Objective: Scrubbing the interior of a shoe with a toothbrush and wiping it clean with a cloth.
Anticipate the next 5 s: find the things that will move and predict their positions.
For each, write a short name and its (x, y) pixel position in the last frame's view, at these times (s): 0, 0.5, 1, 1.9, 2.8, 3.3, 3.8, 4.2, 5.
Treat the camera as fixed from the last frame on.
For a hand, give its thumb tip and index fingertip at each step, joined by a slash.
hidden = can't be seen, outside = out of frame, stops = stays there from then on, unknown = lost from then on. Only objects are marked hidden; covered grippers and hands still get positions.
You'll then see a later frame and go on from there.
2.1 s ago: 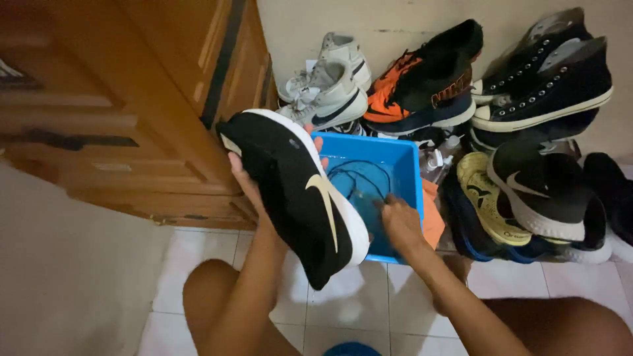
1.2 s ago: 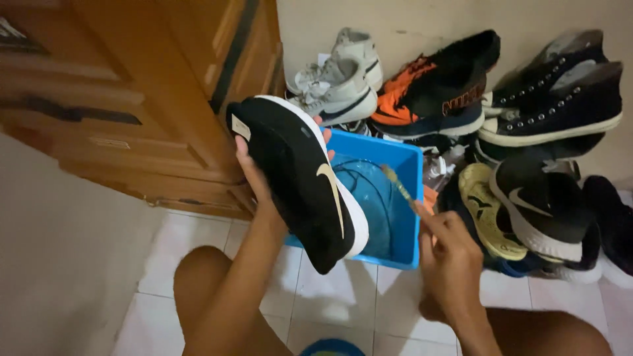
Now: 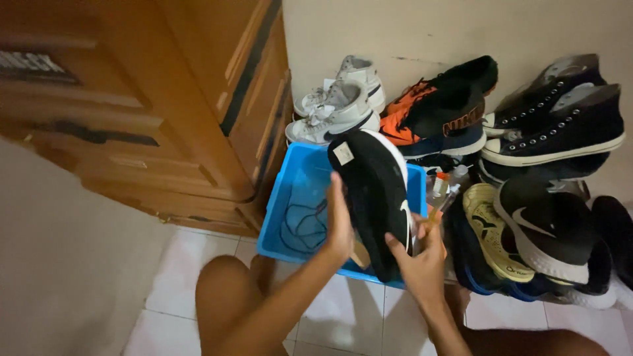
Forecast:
black sneaker with white sole: (376, 201) (385, 190) (374, 196) (378, 190) (363, 183) (357, 177) (374, 171) (364, 173) (354, 173)
yellow toothbrush: (438, 206) (450, 196) (400, 253) (370, 206) (358, 211) hidden hidden hidden hidden
left hand: (334, 180)/(344, 173) (351, 208)/(361, 196) (337, 208)/(354, 202) (346, 200)/(347, 179) (333, 194)/(334, 184) (333, 190)/(334, 173) (353, 202)/(353, 175) (337, 190)/(338, 167) (324, 185)/(331, 165)
right hand: (390, 238)/(411, 215) (397, 230)/(423, 234) (418, 300)/(410, 266) (356, 243)/(360, 221) (357, 237)/(354, 207) (355, 250)/(351, 220) (370, 223)/(365, 237) (363, 265)/(359, 225) (350, 262)/(352, 221)

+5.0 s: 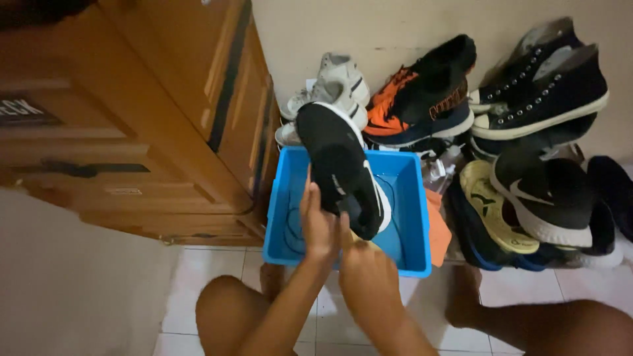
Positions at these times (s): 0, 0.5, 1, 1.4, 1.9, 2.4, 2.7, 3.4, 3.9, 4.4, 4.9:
black sneaker with white sole: (342, 168) (338, 163) (332, 164) (344, 168) (336, 168) (330, 161) (334, 161) (340, 161) (341, 168) (340, 170) (355, 167)
yellow toothbrush: hidden (347, 211) (339, 214) (325, 211) (330, 210) (342, 221) (345, 216) (345, 213) (344, 210) (343, 217) (344, 211)
left hand: (313, 184)/(318, 163) (312, 184)/(312, 162) (304, 186)/(307, 162) (307, 184)/(309, 169) (307, 184)/(310, 164) (302, 180)/(304, 158) (304, 180)/(308, 158) (313, 185)/(316, 165) (311, 185)/(315, 166) (305, 182)/(312, 164) (327, 185)/(329, 167)
right hand: (350, 256)/(346, 215) (352, 244)/(350, 206) (342, 256)/(341, 216) (333, 259)/(335, 216) (346, 249)/(339, 211) (348, 266)/(347, 228) (352, 262)/(347, 221) (346, 224)/(347, 218) (348, 246)/(347, 211) (356, 267)/(347, 225) (348, 218)/(353, 224)

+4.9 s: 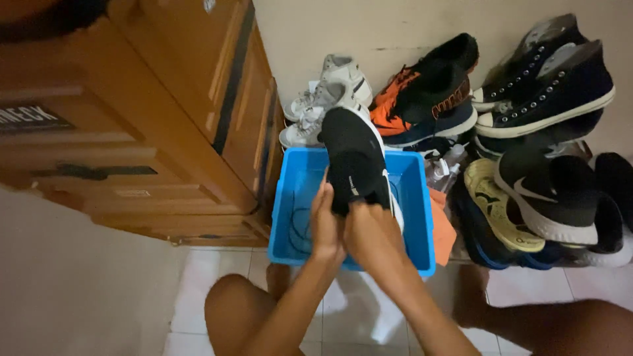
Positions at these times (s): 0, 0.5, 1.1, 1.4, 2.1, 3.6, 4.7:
black sneaker with white sole: (358, 168) (349, 168) (351, 168) (340, 163) (356, 180) (376, 258) (326, 256)
yellow toothbrush: (347, 212) (348, 207) (349, 201) (347, 206) (415, 209) (409, 149) (384, 215)
left hand: (330, 186)/(333, 169) (324, 185)/(325, 167) (322, 187)/(322, 171) (314, 179)/(316, 162) (327, 192)/(327, 175) (387, 254)/(386, 198) (337, 228)/(320, 205)
right hand: (351, 219)/(356, 225) (351, 237)/(349, 213) (351, 240)/(349, 211) (357, 239)/(353, 212) (377, 239)/(394, 240) (407, 214)/(418, 184) (404, 232)/(393, 222)

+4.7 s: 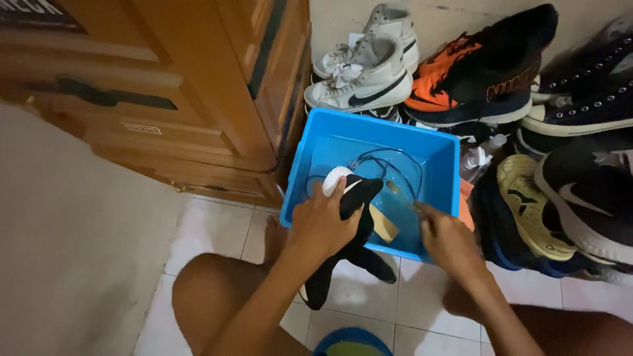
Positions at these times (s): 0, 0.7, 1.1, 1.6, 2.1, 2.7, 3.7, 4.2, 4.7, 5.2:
yellow toothbrush: (407, 201) (430, 191) (418, 214) (388, 227) (379, 237) (387, 219) (399, 218) (407, 215) (396, 222) (398, 226)
left hand: (359, 209)/(341, 180) (360, 212)/(343, 185) (362, 209)/(346, 187) (364, 219)/(354, 189) (365, 213)/(356, 189) (361, 216)/(354, 186) (364, 215)/(361, 188) stops
right hand: (427, 224)/(415, 210) (448, 232)/(439, 201) (439, 241)/(431, 231) (400, 245)/(398, 238) (392, 261)/(382, 246) (408, 245)/(398, 235) (431, 243)/(410, 220) (438, 230)/(428, 224) (422, 234)/(419, 235) (423, 235)/(426, 244)

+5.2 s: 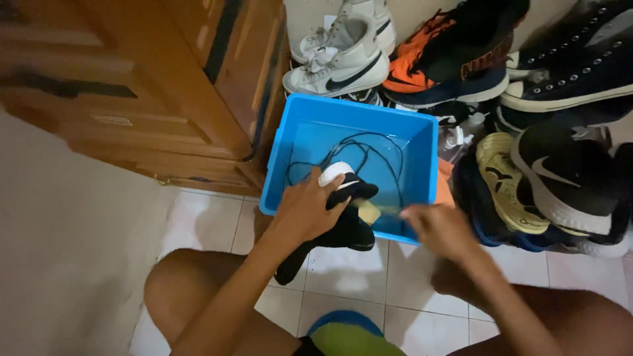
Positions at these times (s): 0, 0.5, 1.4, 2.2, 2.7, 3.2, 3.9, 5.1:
black sneaker with white sole: (329, 222) (331, 224) (329, 222) (325, 224) (326, 224) (325, 223) (326, 226) (316, 221)
yellow toothbrush: (381, 210) (392, 195) (385, 198) (402, 184) (388, 185) (379, 192) (372, 194) (385, 182)
left hand: (344, 201)/(344, 175) (345, 201)/(344, 175) (344, 202)/(341, 174) (331, 190)/(328, 173) (333, 191)/(331, 174) (332, 190)/(329, 171) (331, 195)/(328, 173) (324, 174)/(313, 182)
right hand: (405, 216)/(409, 226) (415, 203)/(413, 206) (402, 207)/(400, 206) (420, 202)/(413, 206) (404, 203)/(395, 205) (393, 210)/(387, 213) (387, 214)/(382, 215) (407, 194)/(404, 205)

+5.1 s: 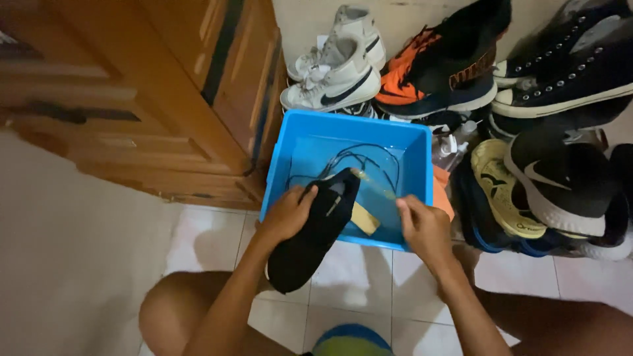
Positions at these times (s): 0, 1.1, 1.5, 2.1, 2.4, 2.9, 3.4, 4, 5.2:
black sneaker with white sole: (313, 230) (317, 231) (315, 228) (318, 231) (324, 222) (347, 173) (345, 174) (324, 168) (319, 153)
yellow toothbrush: (379, 190) (414, 197) (401, 191) (379, 182) (384, 178) (423, 167) (420, 176) (390, 168) (379, 221)
left hand: (318, 184)/(309, 192) (325, 195)/(322, 187) (319, 187)/(328, 188) (349, 212)/(354, 204) (366, 205)/(364, 188) (373, 206)/(372, 183) (317, 139)/(267, 127) (286, 132)/(305, 126) (291, 114)/(312, 107)
right hand: (400, 201)/(398, 211) (432, 209)/(445, 223) (407, 206)/(405, 215) (379, 219)/(391, 221) (379, 228)/(393, 220) (396, 202)/(415, 211) (389, 210)/(409, 222) (409, 189)/(405, 208) (429, 252)/(397, 226)

